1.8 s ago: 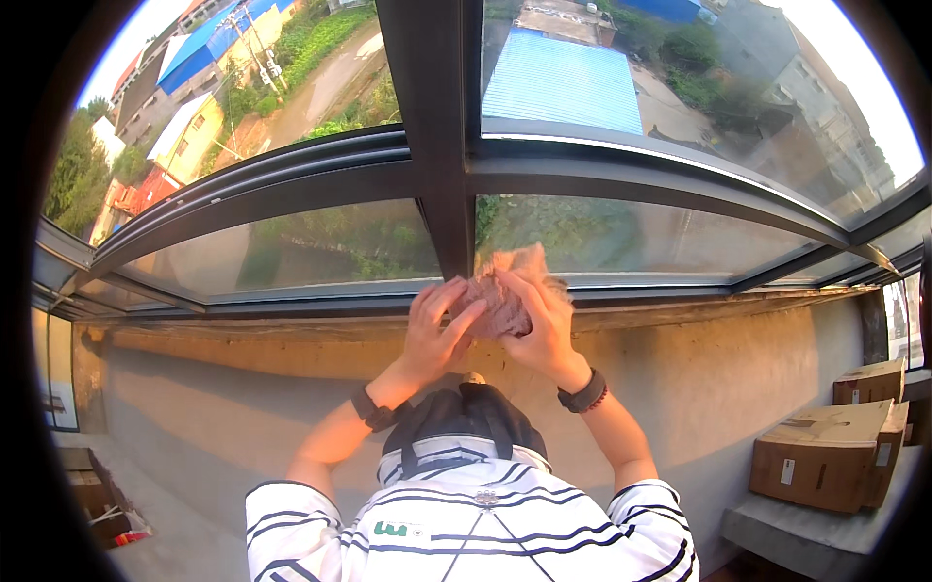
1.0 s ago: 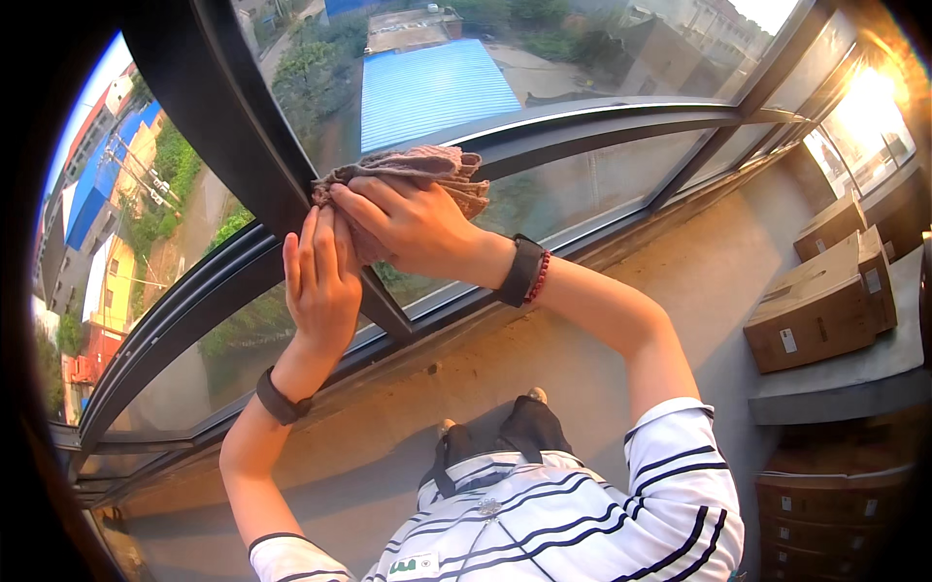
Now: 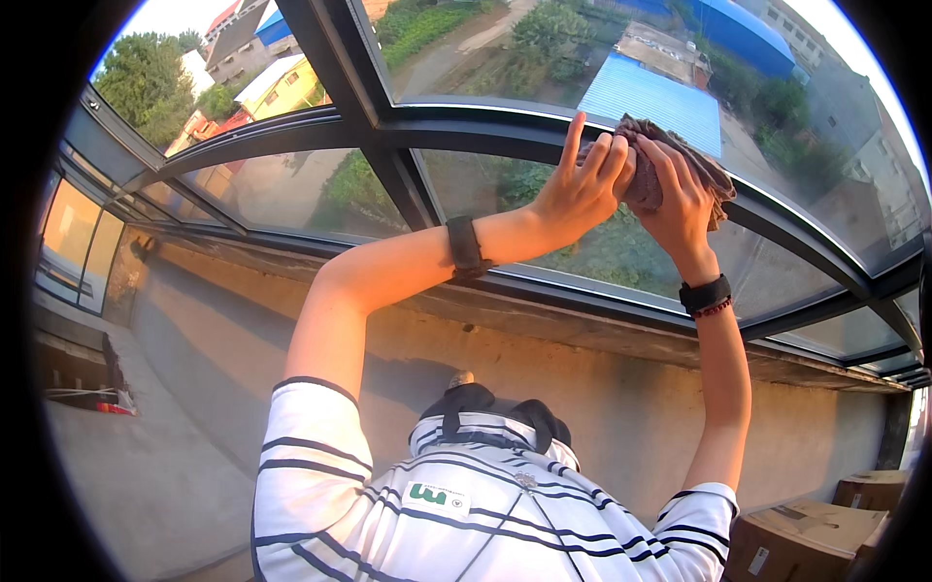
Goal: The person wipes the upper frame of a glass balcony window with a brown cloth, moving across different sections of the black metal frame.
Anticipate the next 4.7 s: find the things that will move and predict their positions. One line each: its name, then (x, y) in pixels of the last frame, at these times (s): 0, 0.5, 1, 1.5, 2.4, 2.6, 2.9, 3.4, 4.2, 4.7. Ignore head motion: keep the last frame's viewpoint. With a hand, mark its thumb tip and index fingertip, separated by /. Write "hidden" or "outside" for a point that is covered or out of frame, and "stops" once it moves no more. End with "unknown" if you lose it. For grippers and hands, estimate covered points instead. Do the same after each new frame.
brown cloth: (667, 167) (487, 126) (508, 136) (652, 165) (776, 221) (798, 237) (831, 262) (868, 292) (877, 326) hidden
left hand: (609, 175)/(622, 149) (424, 143)/(429, 114) (435, 145)/(445, 123) (577, 159)/(587, 146) (724, 215)/(740, 198) (753, 228)/(767, 221) (793, 253)/(805, 251) (845, 287)/(855, 283) (868, 321)/(881, 317) unknown
right hand: (647, 180)/(643, 137) (450, 155)/(429, 105) (463, 153)/(447, 112) (598, 169)/(607, 134) (740, 224)/(764, 200) (770, 237)/(789, 218) (809, 258)/(826, 248) (846, 285)/(862, 283) (868, 324)/(886, 320) unknown

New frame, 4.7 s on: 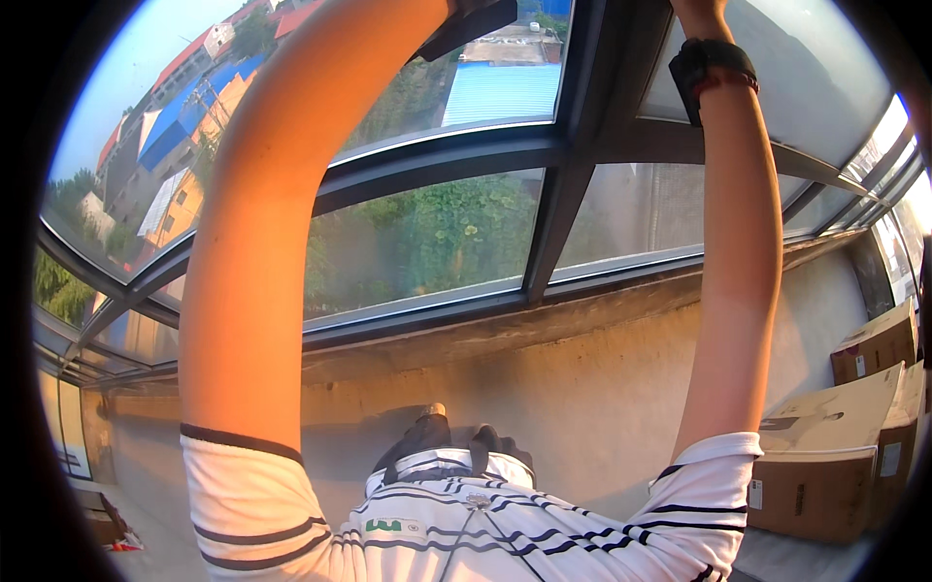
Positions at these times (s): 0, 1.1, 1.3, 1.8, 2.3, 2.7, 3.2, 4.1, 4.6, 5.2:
brown cloth: hidden (567, 199) (558, 243) (545, 308) (520, 308) (517, 308) (424, 326) (278, 351) (287, 384) (301, 370)

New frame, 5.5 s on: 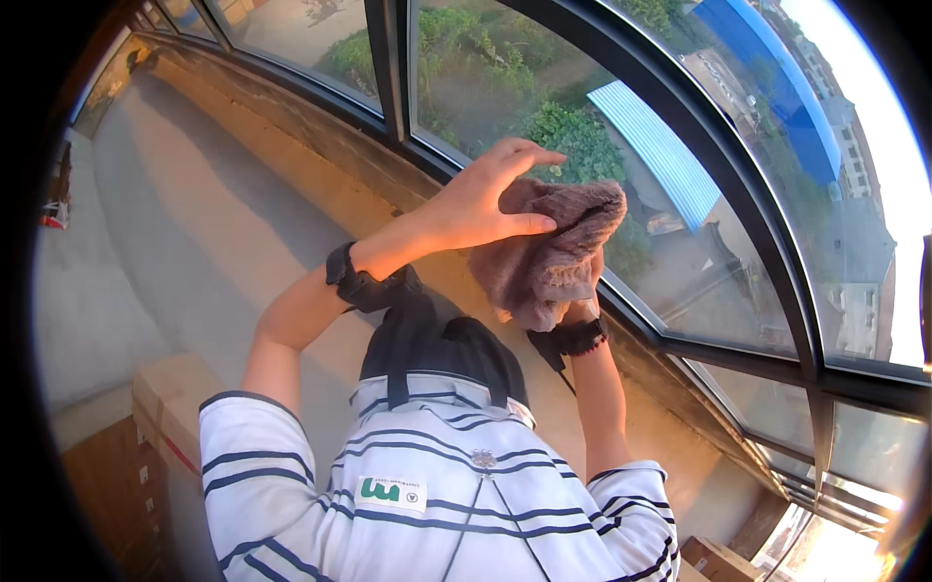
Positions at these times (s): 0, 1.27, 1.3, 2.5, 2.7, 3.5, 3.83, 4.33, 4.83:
brown cloth: (550, 247) (512, 101) (516, 95) (500, 201) (537, 156) outside hidden outside outside
left hand: (548, 226)/(560, 162) outside outside (492, 207)/(532, 158) (524, 176)/(562, 114) unknown
right hand: (575, 227)/(539, 197) (574, 172)/(565, 114) (598, 163)/(589, 99) (527, 206)/(526, 173) (468, 237)/(609, 149) unknown

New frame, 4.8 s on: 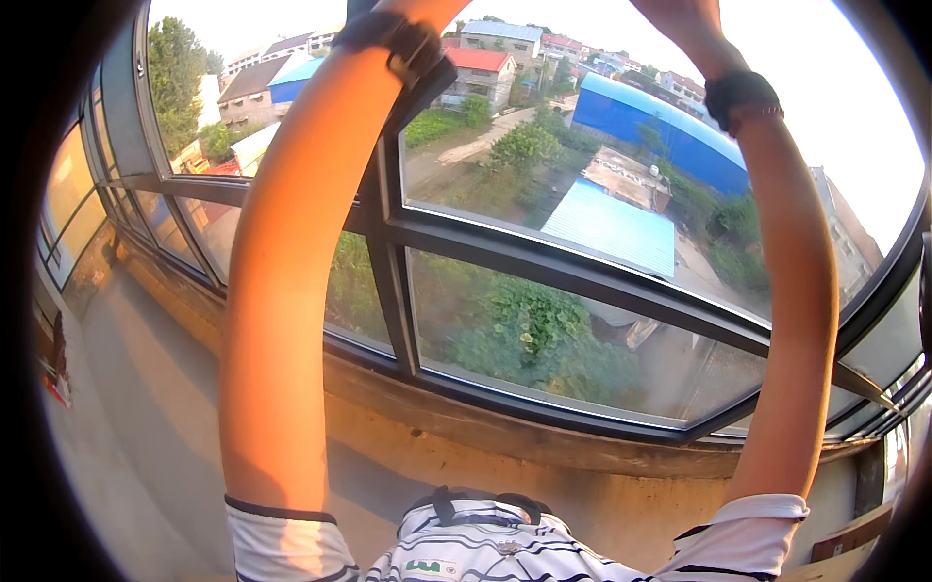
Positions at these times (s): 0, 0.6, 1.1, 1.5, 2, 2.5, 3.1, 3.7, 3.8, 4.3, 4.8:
brown cloth: (496, 175) (560, 201) (594, 232) (618, 256) (708, 127) (753, 154) (758, 199) (781, 228) (732, 306) (842, 188) (788, 288)
left hand: outside (530, 198)/(540, 188) unknown
right hand: outside (592, 215)/(564, 197) (736, 23)/outside (638, 277)/(620, 240) (737, 152)/(724, 117) (755, 183)/(756, 145) (767, 215)/(768, 190) (778, 249)/(788, 227) (732, 318)/(735, 301) (852, 205)/(859, 188) (787, 298)/(792, 289)

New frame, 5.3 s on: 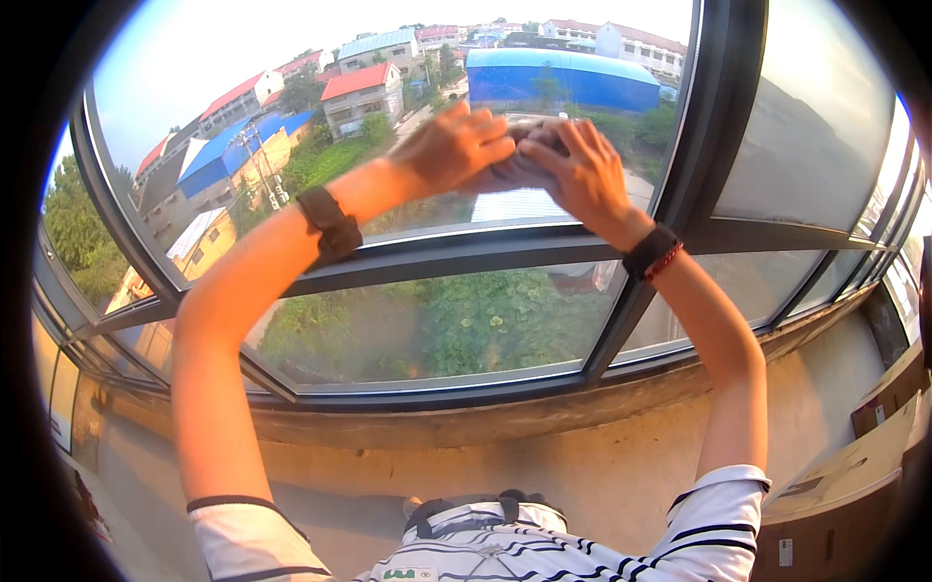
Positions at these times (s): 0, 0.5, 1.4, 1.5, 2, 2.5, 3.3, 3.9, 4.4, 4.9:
brown cloth: (524, 156) hidden hidden hidden (675, 142) (642, 221) (583, 298) (578, 350) (566, 385) (547, 297)
left hand: (492, 155)/(500, 149) outside (659, 8)/(656, 4) unknown
right hand: (539, 166)/(525, 150) outside (689, 25)/outside outside (661, 129)/(662, 119) (641, 223)/(636, 205) (597, 314)/(585, 291) (591, 356)/(581, 349) (570, 390)/(564, 375) (552, 295)/(544, 291)

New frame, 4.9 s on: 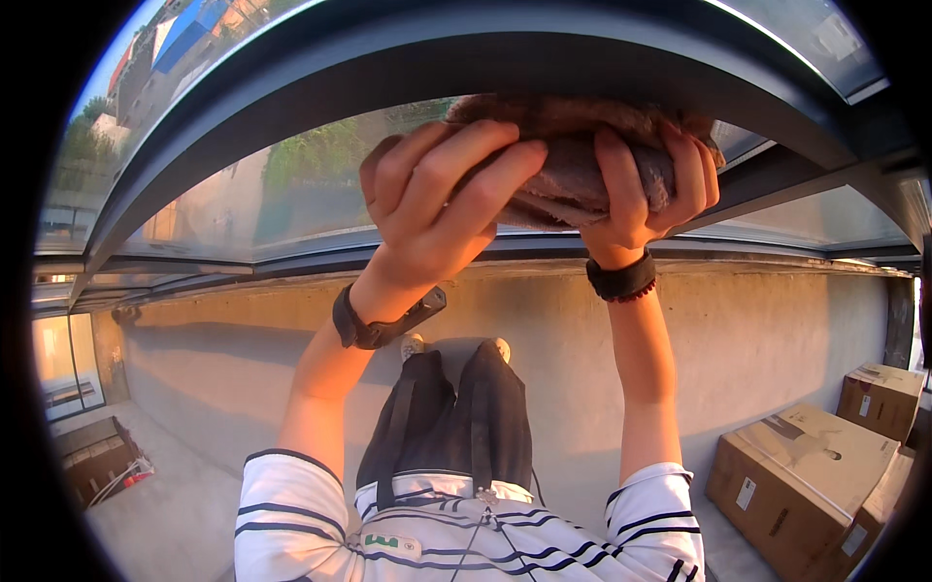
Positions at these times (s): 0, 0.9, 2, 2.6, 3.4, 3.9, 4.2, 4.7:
brown cloth: (575, 160) (501, 236) (454, 253) (329, 164) (396, 260) (244, 202) (289, 225) (380, 261)
left hand: (489, 181)/(524, 160) (465, 240)/(480, 226) (429, 253)/(433, 244) (292, 200)/(285, 190) (376, 264)/(378, 257) (222, 223)/(212, 219) (269, 245)/(263, 240) (358, 264)/(361, 260)
right hand: (587, 149)/(570, 147) (524, 241)/(507, 220) (474, 253)/(454, 244) (354, 167)/(320, 178) (415, 264)/(393, 255) (281, 189)/(251, 183) (312, 218)/(282, 232) (397, 267)/(377, 255)

